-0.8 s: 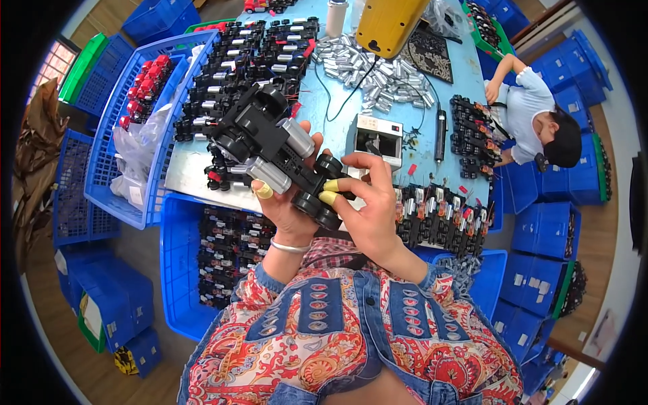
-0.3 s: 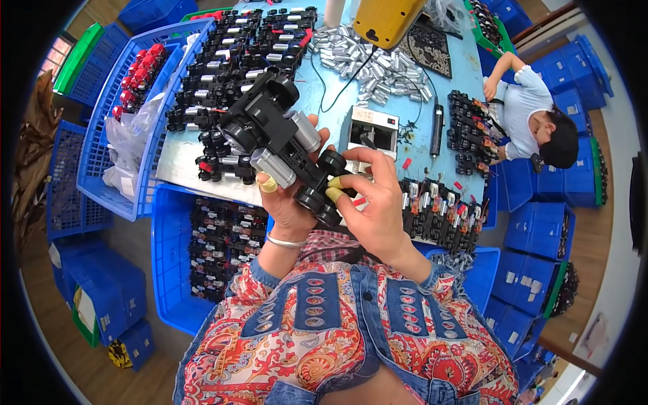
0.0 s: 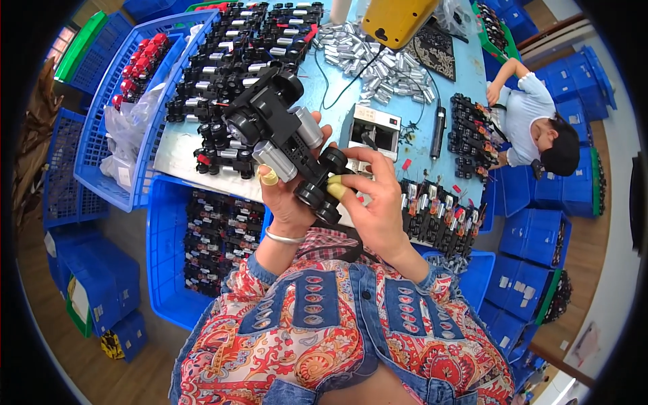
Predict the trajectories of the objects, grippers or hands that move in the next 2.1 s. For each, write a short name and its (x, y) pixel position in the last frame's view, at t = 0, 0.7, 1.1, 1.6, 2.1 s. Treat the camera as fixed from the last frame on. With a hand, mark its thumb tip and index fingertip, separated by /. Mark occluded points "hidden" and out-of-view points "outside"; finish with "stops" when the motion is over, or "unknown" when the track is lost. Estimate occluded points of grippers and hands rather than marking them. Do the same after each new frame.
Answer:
black toy truck chassis with silver tanks: (287, 141) (186, 119) (201, 125) (190, 112) (190, 112)
right hand: (344, 188)/(341, 178) (359, 174)/(354, 171) (357, 206)/(353, 200) (387, 225)/(390, 218) (393, 169)/(393, 154)

